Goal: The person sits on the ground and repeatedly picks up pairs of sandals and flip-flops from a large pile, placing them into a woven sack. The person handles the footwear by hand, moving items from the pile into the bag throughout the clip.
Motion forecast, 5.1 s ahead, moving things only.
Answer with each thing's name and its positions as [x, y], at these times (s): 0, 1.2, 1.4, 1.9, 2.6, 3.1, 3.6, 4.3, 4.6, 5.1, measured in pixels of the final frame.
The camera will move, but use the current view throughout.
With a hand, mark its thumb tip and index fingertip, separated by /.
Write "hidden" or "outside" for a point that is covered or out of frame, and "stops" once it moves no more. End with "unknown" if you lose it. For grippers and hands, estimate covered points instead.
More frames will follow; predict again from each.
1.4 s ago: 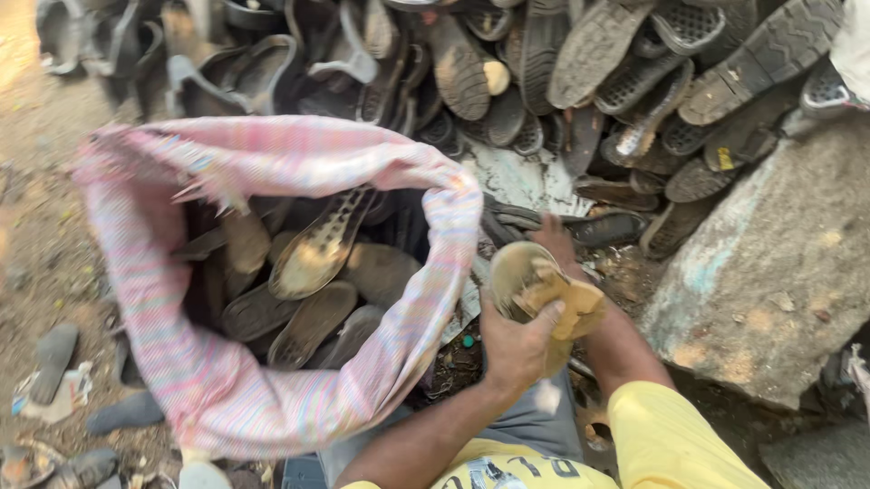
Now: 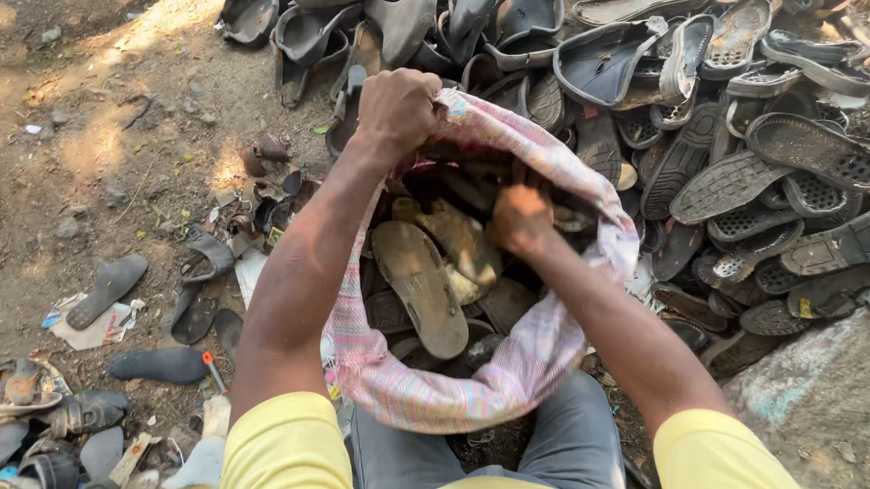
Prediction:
pink striped woven sack: [483, 258] [453, 260] [440, 263] [520, 288] [485, 266] [385, 260] [404, 235] stops
bunch of dark soles with a white-edged sole: hidden [823, 262] [823, 262] [823, 262] [823, 262] [823, 262] [823, 262] outside outside [799, 225]
stack of dark waffle-heel soles: [822, 255] [822, 255] [822, 255] [822, 255] [822, 255] [822, 255] [822, 255] outside outside outside
left hand: [439, 102]/[430, 104] [559, 282]/[569, 242] [544, 298]/[556, 260] [504, 319]/[501, 262] [397, 279]/[351, 264] [283, 301]/[278, 289] [625, 440]/[623, 430] [836, 155]/[744, 151] [825, 181]/[756, 186] [733, 229]/[705, 217]
right hand: [495, 223]/[506, 215] [610, 289]/[602, 279] [577, 302]/[570, 295] [678, 406]/[664, 377] [589, 326]/[597, 310] [576, 352]/[556, 338] [671, 364]/[665, 334] outside [806, 298]/[863, 325] outside

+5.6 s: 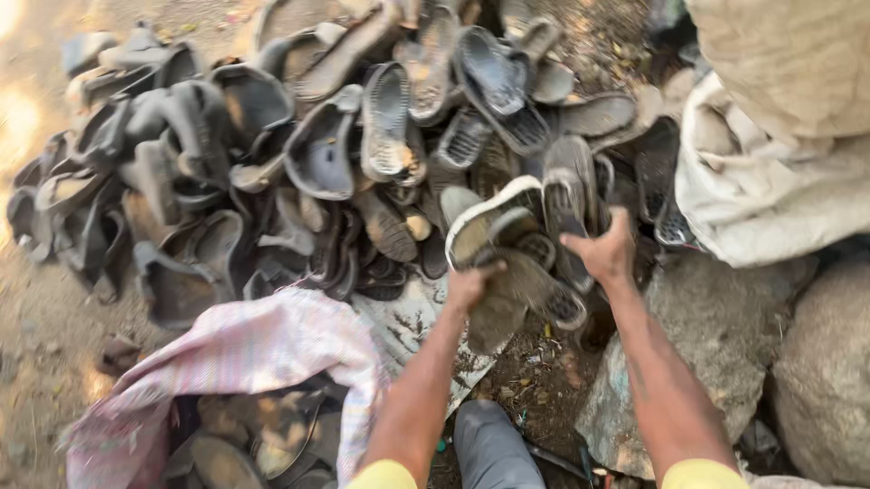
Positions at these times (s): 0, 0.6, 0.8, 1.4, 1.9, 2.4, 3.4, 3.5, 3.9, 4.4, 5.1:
pink striped woven sack: [231, 401] [231, 401] [231, 401] [231, 401] outside outside [228, 466] [241, 473] [202, 473] outside outside
bunch of dark soles with a white-edged sole: [506, 258] [226, 481] outside outside stops
stack of dark waffle-heel soles: [574, 204] outside outside outside outside outside outside stops
left hand: [504, 266]/[489, 252] [279, 482]/[244, 414] outside/[160, 472] outside outside outside [43, 453]/[24, 447] outside outside outside/[365, 472] outside/[367, 466]
right hand: [562, 236]/[599, 210] [381, 434]/[427, 345] [225, 471]/[264, 389] outside/[280, 444] outside outside [310, 400]/[323, 390] [325, 418]/[344, 409] [358, 463]/[367, 408] outside outside

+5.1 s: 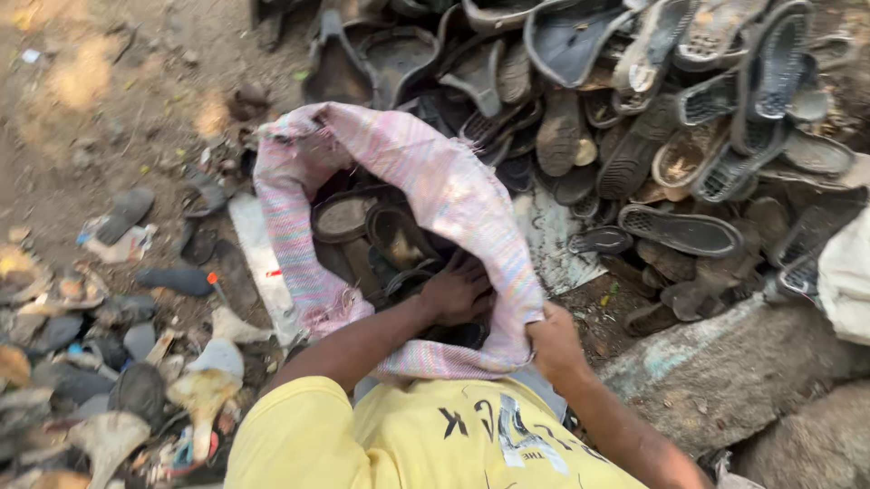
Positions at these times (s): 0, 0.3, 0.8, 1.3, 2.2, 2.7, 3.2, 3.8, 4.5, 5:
pink striped woven sack: [401, 244] [409, 225] [413, 224] [425, 224] [404, 259] [301, 207] [292, 216] [340, 242] [327, 180] [327, 180]
black bicycle seat shell: [574, 41] [574, 41] [574, 41] [574, 41] [574, 41] [574, 41] [574, 41] [574, 41] outside outside
left hand: [490, 302]/[493, 274] [353, 226]/[286, 206] [290, 220]/[290, 209] [298, 222]/[266, 211] [316, 349]/[301, 334] [112, 228]/[130, 239] [223, 242]/[152, 222] [415, 353]/[403, 345] [376, 220]/[354, 186] [375, 234]/[355, 201]
right hand: [523, 327]/[509, 309] [510, 290]/[524, 249] [361, 236]/[365, 183] [401, 219]/[414, 167] [497, 218]/[493, 216] [317, 82]/[336, 82] [391, 315]/[382, 310] [446, 298]/[436, 287] [600, 32]/[610, 42] outside

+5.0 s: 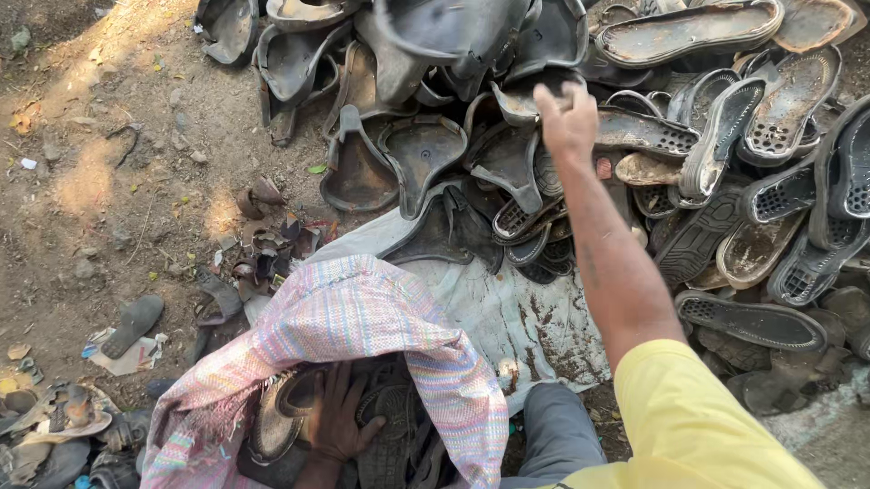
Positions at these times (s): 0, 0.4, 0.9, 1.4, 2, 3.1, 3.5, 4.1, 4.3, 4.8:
pink striped woven sack: [326, 387] [326, 387] [326, 387] [326, 387] [326, 387] [326, 387] [326, 387] [326, 387] [326, 387] [331, 433]
pair of grey bicycle seat shells: [517, 136] [540, 134] [521, 120] [355, 86] [355, 86] [355, 86] [355, 86] [355, 86] hidden hidden
bunch of dusty brown soles: [533, 204] [533, 204] [533, 204] [533, 204] [552, 173] [563, 246] [555, 241] [564, 262] [611, 319] [715, 385]
left hand: [386, 418]/[361, 375] [385, 425]/[363, 378] [389, 424]/[365, 379] [391, 426]/[368, 383] [386, 431]/[361, 384] [385, 432]/[361, 388] [371, 431]/[350, 386] [390, 408]/[366, 365] [382, 410]/[357, 371] outside
right hand: [533, 94]/[570, 82] [550, 140]/[580, 98] [547, 137]/[557, 110] [464, 106]/[462, 101] [542, 201]/[528, 194] [572, 249]/[596, 235] [555, 247]/[597, 234] [571, 272]/[576, 264] [613, 340]/[619, 328] [748, 414]/[726, 385]

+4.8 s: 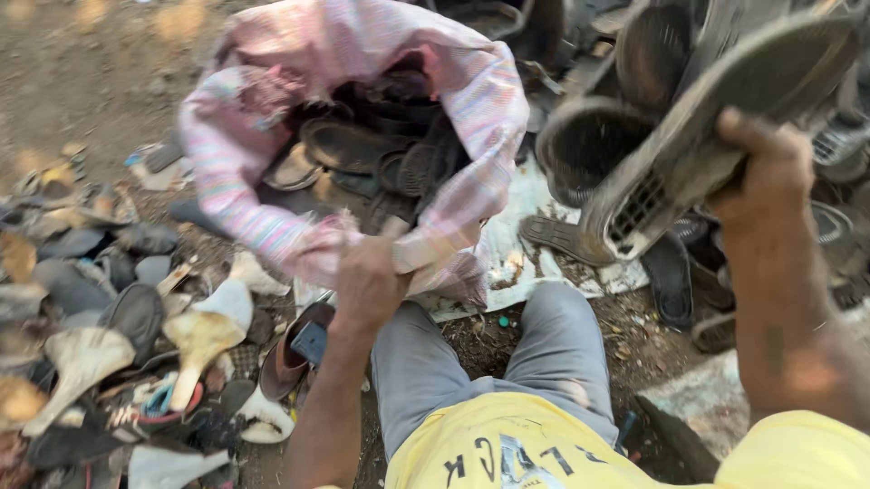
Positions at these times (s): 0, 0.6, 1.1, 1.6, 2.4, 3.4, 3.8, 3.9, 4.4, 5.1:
pink striped woven sack: [353, 149] [363, 177] [375, 176] [375, 195] [372, 193] [383, 184] [388, 206] [383, 199] [384, 161] [352, 166]
bunch of dusty brown soles: [700, 136] [396, 170] [373, 173] [377, 181] [377, 181] [382, 251] [395, 251] [400, 257] [404, 186] [404, 186]
left hand: [426, 271]/[399, 233] [405, 316]/[406, 305] [345, 274]/[302, 277] [301, 316]/[315, 288] [310, 313]/[302, 283] [477, 312]/[477, 303] [472, 323]/[478, 306] [471, 320]/[477, 306] [453, 387]/[466, 364] [450, 180]/[454, 143]
right hand: [725, 122]/[710, 112] [408, 182]/[418, 164] [409, 269]/[397, 232] [379, 193]/[382, 154] [364, 302]/[345, 270] [402, 234]/[406, 234] [425, 283]/[405, 278] [440, 265]/[412, 252] [497, 177]/[505, 143] [470, 179]/[456, 171]

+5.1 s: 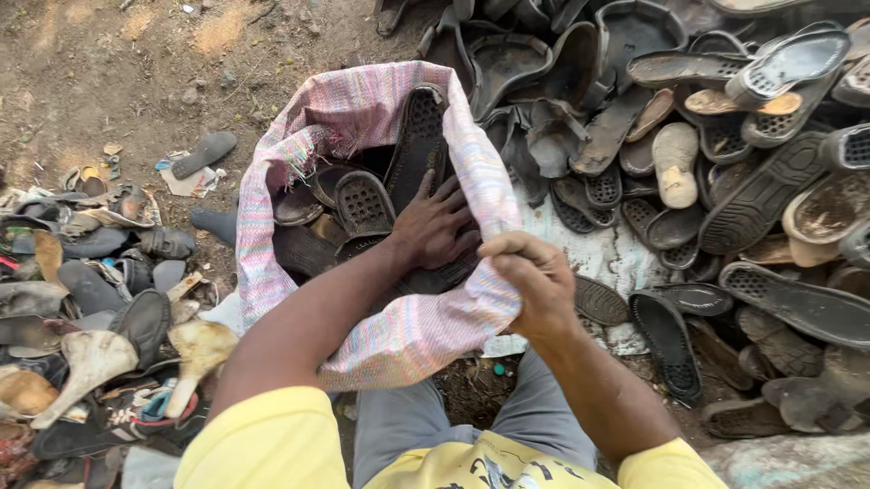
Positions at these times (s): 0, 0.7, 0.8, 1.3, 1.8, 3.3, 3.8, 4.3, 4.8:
pink striped woven sack: [378, 224] [424, 194] [427, 207] [436, 205] [400, 191] [416, 202] stops
bunch of dusty brown soles: [387, 211] [405, 166] [396, 171] [386, 193] [409, 169] stops
stack of soles with brown treaded top: hidden hidden hidden hidden hidden outside outside [767, 281] [729, 281]
small bunch of black soles: hidden hidden hidden hidden hidden [701, 230] [730, 233] [670, 280] [622, 290]
left hand: [476, 241]/[484, 203] outside outside outside [354, 47]/[340, 30] [724, 178]/[670, 189] [767, 199]/[709, 191] [701, 272]/[672, 263] [649, 294]/[626, 275]
right hand: [498, 259]/[484, 249] [405, 172]/[422, 120] [400, 173]/[412, 120] [415, 253]/[392, 202] [535, 209]/[517, 180] outside outside [738, 287]/[743, 285] [695, 304]/[699, 291]

